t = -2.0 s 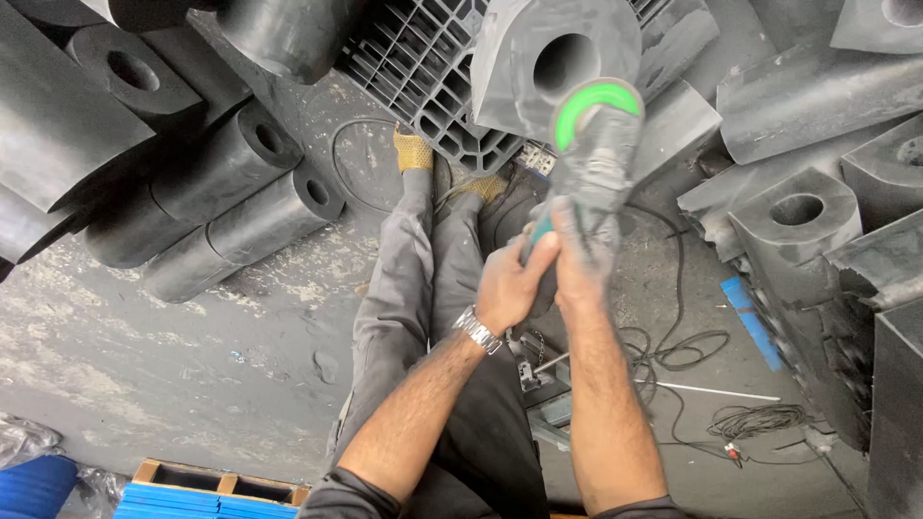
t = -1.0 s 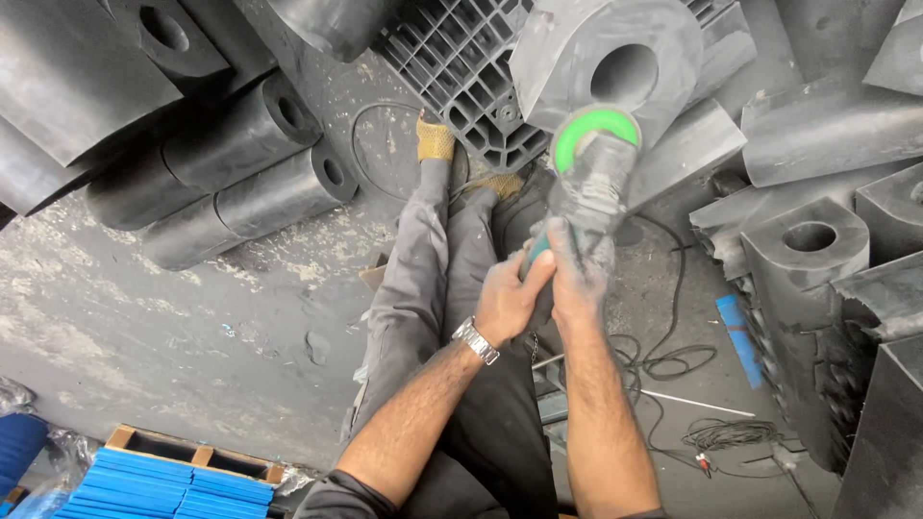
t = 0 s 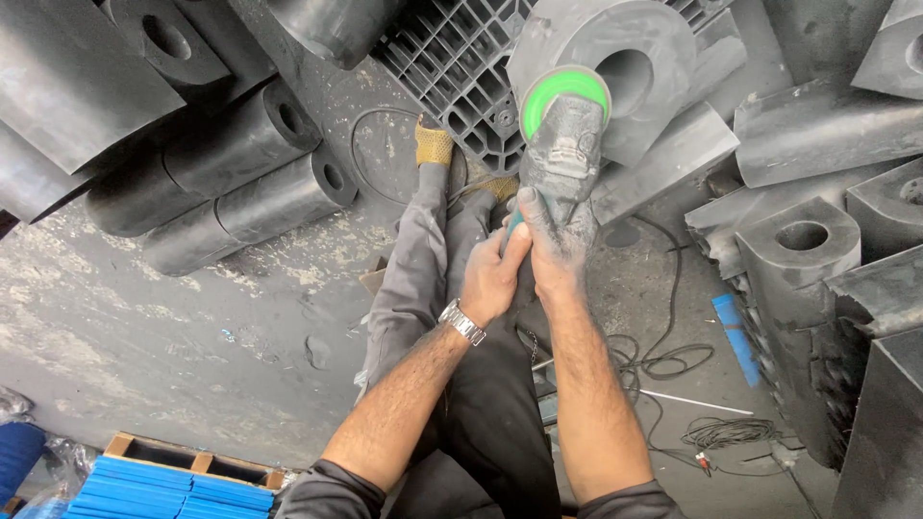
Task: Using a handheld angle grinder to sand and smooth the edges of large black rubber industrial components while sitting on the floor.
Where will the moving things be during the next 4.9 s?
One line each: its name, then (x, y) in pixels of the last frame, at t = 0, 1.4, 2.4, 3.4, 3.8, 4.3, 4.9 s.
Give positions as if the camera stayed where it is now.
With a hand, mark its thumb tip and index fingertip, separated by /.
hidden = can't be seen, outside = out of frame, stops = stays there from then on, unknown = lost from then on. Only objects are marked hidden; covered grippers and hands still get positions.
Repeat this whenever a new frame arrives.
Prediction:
angle grinder with green disc: (557, 166) (575, 123) (570, 155) (580, 155) (652, 162) (623, 177) (551, 157)
left hand: (527, 233)/(526, 239) (533, 204)/(527, 220) (535, 220)/(530, 231) (547, 224)/(540, 217) (604, 220)/(578, 214) (584, 235)/(565, 231) (511, 225)/(509, 230)
right hand: (526, 196)/(535, 188) (541, 154)/(550, 148) (539, 179)/(554, 164) (556, 186)/(567, 172) (642, 179)/(626, 178) (606, 201)/(597, 197) (520, 190)/(528, 180)

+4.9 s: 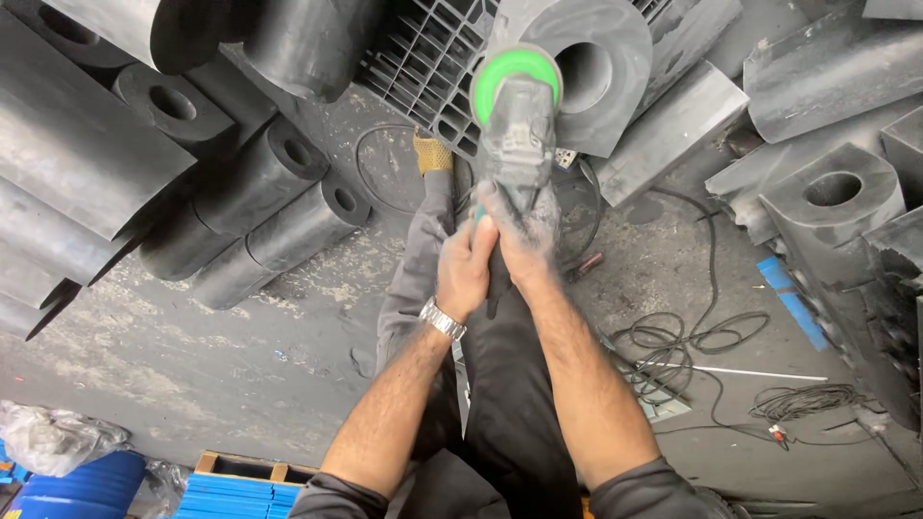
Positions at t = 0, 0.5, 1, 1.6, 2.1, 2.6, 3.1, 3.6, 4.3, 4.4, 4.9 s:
angle grinder with green disc: (515, 151) (535, 130) (505, 165) (490, 172) (506, 180) (512, 174) (493, 174) (506, 167) (548, 176) (502, 158) (527, 182)
left hand: (487, 225)/(493, 229) (506, 206)/(507, 211) (487, 232)/(493, 238) (476, 241)/(486, 257) (485, 245)/(495, 254) (489, 241)/(493, 256) (482, 240)/(494, 247) (485, 235)/(495, 237) (517, 234)/(513, 229) (487, 229)/(493, 232) (502, 244)/(497, 226)
right hand: (483, 190)/(495, 178) (510, 166)/(520, 148) (490, 194)/(497, 190) (472, 209)/(488, 192) (478, 218)/(496, 201) (484, 207)/(494, 201) (477, 208)/(495, 192) (483, 208)/(493, 196) (524, 200)/(521, 197) (477, 195)/(491, 181) (503, 213)/(503, 208)

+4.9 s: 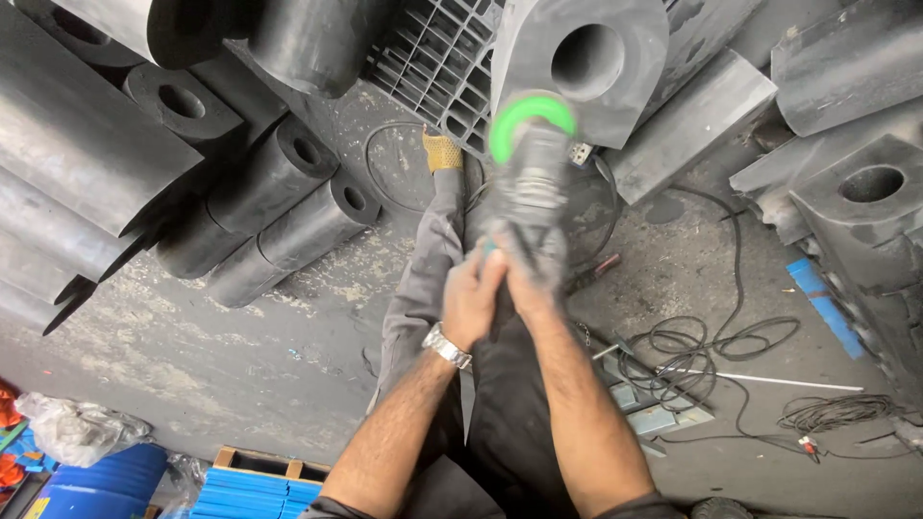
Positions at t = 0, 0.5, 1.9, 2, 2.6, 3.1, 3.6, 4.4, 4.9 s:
angle grinder with green disc: (528, 192) (548, 203) (594, 227) (594, 218) (555, 211) (539, 121) (543, 97) (553, 100) (531, 96)
left hand: (502, 257)/(498, 236) (515, 263)/(513, 244) (561, 277)/(547, 256) (557, 275)/(544, 252) (525, 272)/(514, 254) (506, 205)/(504, 210) (515, 189)/(515, 205) (515, 186)/(517, 187) (502, 179)/(506, 195)
right hand: (502, 225)/(504, 218) (517, 234)/(517, 226) (572, 250)/(568, 237) (569, 246)/(558, 240) (537, 237)/(530, 230) (510, 155)/(511, 156) (510, 138)/(511, 146) (506, 141)/(520, 131) (489, 136)/(506, 125)

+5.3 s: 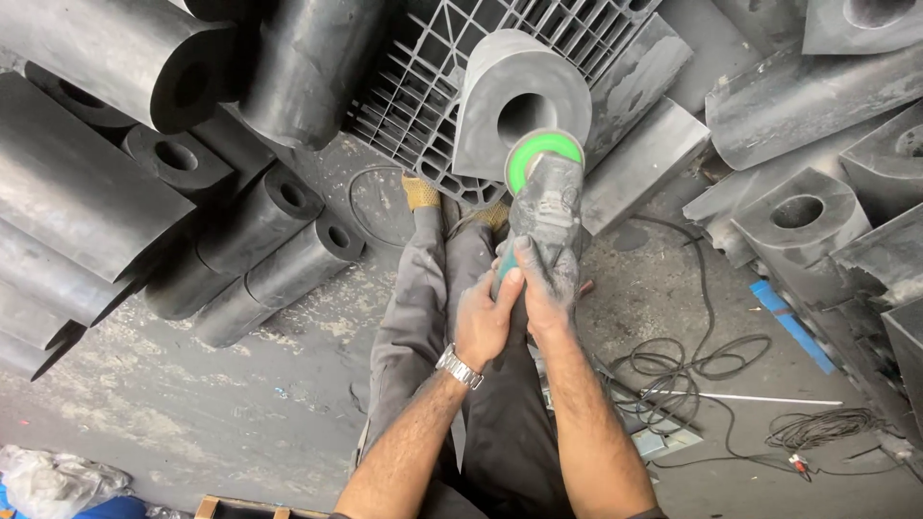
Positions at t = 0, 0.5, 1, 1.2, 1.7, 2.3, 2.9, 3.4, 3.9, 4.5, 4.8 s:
angle grinder with green disc: (541, 219) (535, 235) (524, 264) (506, 284) (644, 304) (591, 281) (564, 264) (557, 266) (483, 243) (466, 239) (479, 245)
D-shaped rubber block with bore: (521, 108) (521, 108) (521, 108) (521, 108) (542, 114) (435, 174) (416, 169) (402, 147) (364, 100) (367, 94) (380, 86)
left hand: (520, 274)/(511, 261) (517, 290)/(507, 277) (511, 311)/(502, 294) (451, 317)/(468, 312) (590, 195)/(551, 144) (359, 218)/(387, 207) (338, 177)/(349, 193) (320, 155)/(340, 169) (279, 170)/(318, 153) (288, 172)/(327, 154) (297, 175)/(333, 164)
right hand: (526, 238)/(524, 232) (517, 259)/(517, 252) (511, 286)/(509, 285) (490, 315)/(488, 300) (655, 305)/(637, 289) (596, 287)/(576, 274) (561, 275)/(549, 263) (548, 275)/(546, 260) (472, 261)/(476, 250) (460, 253)/(463, 242) (478, 252)/(476, 238)

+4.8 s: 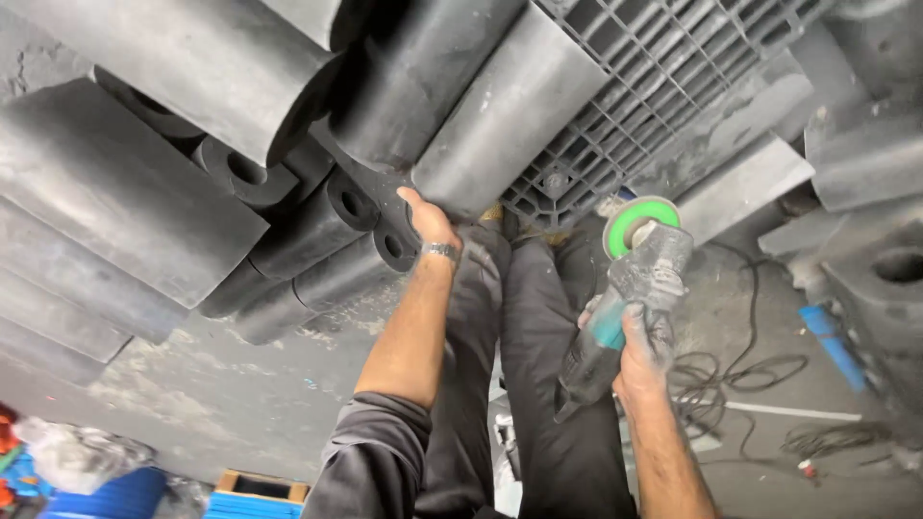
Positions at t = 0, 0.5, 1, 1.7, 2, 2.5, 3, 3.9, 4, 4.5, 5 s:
angle grinder with green disc: (627, 296) (640, 342) (678, 356) (673, 359) (667, 373) (716, 404) outside outside outside outside outside
D-shaped rubber block with bore: (508, 112) (548, 100) stops
dusty D-shaped rubber block with bore: (717, 123) (717, 123) (693, 133) (750, 149) (814, 158) outside outside outside outside outside outside
left hand: (398, 189)/(429, 181) (516, 225)/(513, 237) (655, 163)/(629, 181) (756, 130)/(724, 146) (813, 132)/(767, 135) outside outside (904, 17)/outside (918, 17)/outside (863, 3)/outside (860, 23)/outside
right hand: (635, 306)/(616, 286) (657, 339)/(627, 327) (693, 362)/(664, 344) (691, 364)/(666, 347) (681, 375)/(656, 357) (734, 410)/(701, 383) outside outside outside outside outside

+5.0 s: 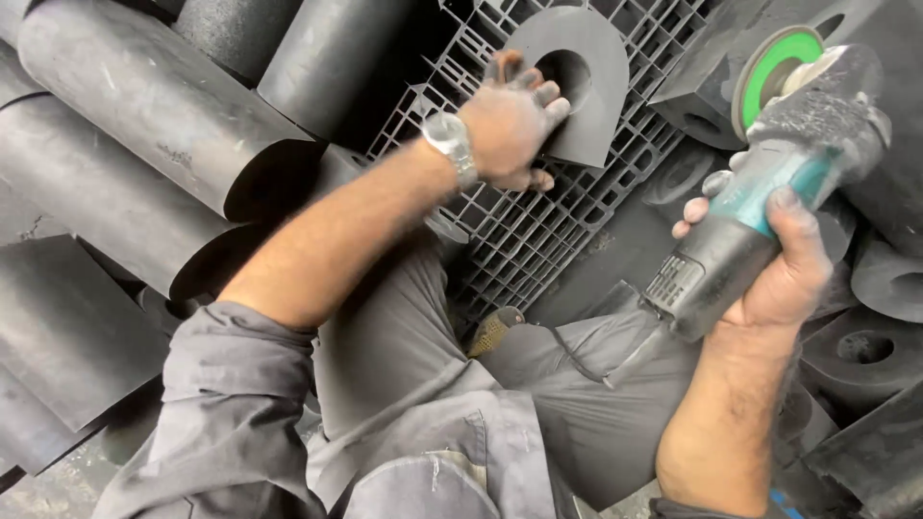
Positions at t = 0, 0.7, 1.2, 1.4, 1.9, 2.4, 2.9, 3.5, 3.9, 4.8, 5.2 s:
angle grinder with green disc: (772, 180) (628, 194) (565, 183) (549, 185) (536, 179) (539, 176) (554, 193) (548, 192) (564, 195) (611, 172) (583, 112)
dusty D-shaped rubber block with bore: (565, 84) (534, 76) stops
left hand: (529, 187)/(551, 109) (589, 265)/(588, 249) (536, 230)/(569, 244) (523, 231)/(559, 236) (514, 227)/(543, 225) (507, 223)/(542, 223) (526, 236)/(555, 234) (524, 235)/(556, 234) (540, 243)/(567, 241) (577, 243)/(579, 217) (473, 255)/(532, 277)
right hand: (784, 208)/(744, 178) (626, 217)/(603, 200) (567, 198)/(562, 185) (551, 203)/(545, 188) (532, 200)/(534, 183) (532, 201)/(540, 181) (543, 208)/(547, 193) (539, 214)/(543, 200) (552, 216)/(556, 202) (609, 193)/(603, 171) (626, 107)/(566, 127)

